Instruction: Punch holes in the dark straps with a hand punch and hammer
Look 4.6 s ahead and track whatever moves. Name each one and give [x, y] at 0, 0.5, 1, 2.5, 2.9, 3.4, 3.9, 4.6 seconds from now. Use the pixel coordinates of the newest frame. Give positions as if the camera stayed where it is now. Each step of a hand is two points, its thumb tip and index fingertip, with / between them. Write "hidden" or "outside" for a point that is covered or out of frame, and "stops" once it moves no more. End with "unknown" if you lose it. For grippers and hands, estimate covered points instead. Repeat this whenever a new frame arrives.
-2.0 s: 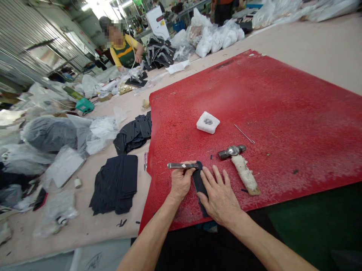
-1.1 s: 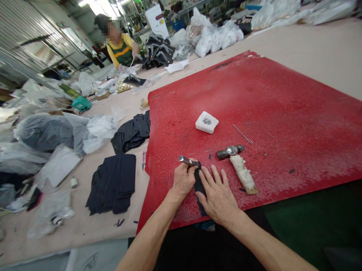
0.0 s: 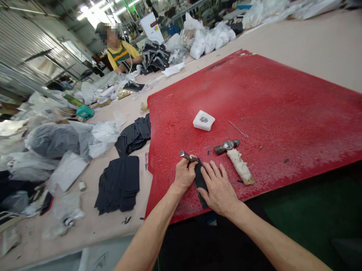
metal hand punch: [189, 157] [194, 154] [193, 154] [194, 154] [189, 160] hidden hidden [167, 164]
hammer with cloth-wrapped handle: [236, 159] [236, 159] [234, 157] hidden [198, 153] [220, 153] [235, 153] [235, 153]
dark fabric strap: [200, 183] [200, 183] [200, 183] [200, 183] [200, 183] [198, 176] [196, 169] [200, 181]
right hand: [200, 187]/[200, 168] [202, 187]/[201, 170] [235, 171]/[238, 158] unknown

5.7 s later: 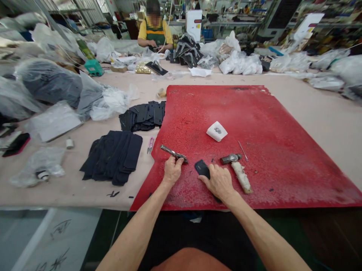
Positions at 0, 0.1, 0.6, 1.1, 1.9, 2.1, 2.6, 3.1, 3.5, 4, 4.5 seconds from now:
metal hand punch: [174, 154] [174, 154] [175, 153] [175, 153] [184, 156] [186, 158] [187, 158] [186, 158] [186, 158] [187, 159] [194, 160]
dark fabric strap: [206, 175] [207, 182] [199, 181] [199, 178] [195, 154] stops
left hand: [181, 158]/[183, 158] [182, 158]/[183, 158] [182, 159]/[183, 159] [182, 159]/[183, 158] [193, 163]/[195, 160] [193, 165]/[196, 163] [194, 165]/[198, 164] stops
right hand: [200, 176]/[210, 173] [201, 174]/[211, 173] [205, 185]/[198, 178] [206, 181]/[204, 169] [196, 172]/[201, 158] [198, 173]/[201, 158] stops

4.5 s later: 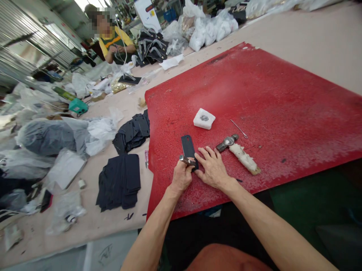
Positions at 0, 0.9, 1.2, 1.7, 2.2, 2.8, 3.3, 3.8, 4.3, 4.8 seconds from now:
metal hand punch: [187, 160] [182, 160] [184, 160] [184, 161] [187, 160] [189, 162] [192, 162] [192, 164] [191, 163] [177, 167]
hammer with cloth-wrapped handle: [238, 152] [237, 152] [235, 153] [234, 154] [234, 153] [198, 156] [206, 141] [221, 147] [231, 150] [236, 149]
right hand: [197, 170]/[196, 156] [240, 160]/[244, 151] [237, 161]/[240, 156] [232, 160]/[231, 151] [230, 158]/[230, 149] [203, 177]/[180, 155] [205, 177]/[179, 157] unknown

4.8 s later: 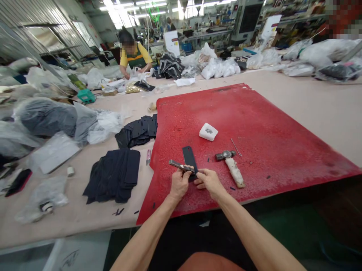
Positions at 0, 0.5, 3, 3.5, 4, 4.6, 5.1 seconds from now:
metal hand punch: [182, 166] [164, 166] hidden hidden [161, 169] [164, 170] [164, 170]
left hand: [189, 171]/[192, 169] [174, 168]/[177, 167] unknown

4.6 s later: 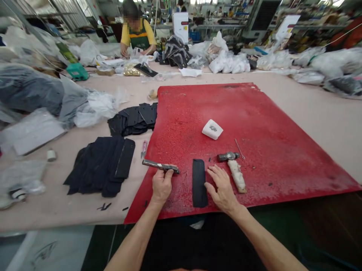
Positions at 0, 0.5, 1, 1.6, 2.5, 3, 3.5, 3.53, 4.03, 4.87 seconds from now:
metal hand punch: [161, 166] [161, 166] [156, 167] [181, 157] [187, 159] [189, 159] [191, 159] [191, 159] [190, 158] [197, 157]
hammer with cloth-wrapped handle: [234, 168] [234, 168] [234, 168] [234, 168] [234, 168] [234, 168] [234, 168] [234, 168] [234, 168] [267, 131]
left hand: [171, 169]/[174, 167] [172, 170]/[175, 168] [166, 169]/[168, 168] [189, 162]/[192, 160] [195, 163]/[198, 161] [196, 163]/[199, 161] [195, 164]/[198, 161] [195, 164]/[198, 161] [195, 163]/[199, 162] [195, 166]/[198, 165]
right hand: [208, 185]/[205, 171] [194, 195]/[199, 175] [194, 196]/[198, 176] [195, 194]/[199, 175] [198, 191]/[201, 173] [198, 191]/[201, 173] [196, 191]/[201, 173] [196, 191]/[201, 172] [229, 177]/[234, 166] [258, 153]/[274, 120]

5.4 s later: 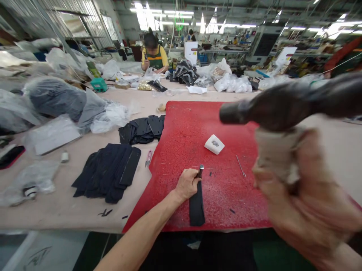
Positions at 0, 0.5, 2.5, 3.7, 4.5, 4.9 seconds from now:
metal hand punch: [200, 172] [201, 173] [175, 181] [184, 185] [185, 187] [187, 186]
hammer with cloth-wrapped handle: [238, 160] [217, 167] [232, 188] stops
dark fabric strap: [196, 203] [196, 203] [192, 186] [193, 176] stops
left hand: [197, 180]/[199, 180] [198, 179]/[199, 180] [182, 189]/[186, 187] [191, 191]/[195, 188] stops

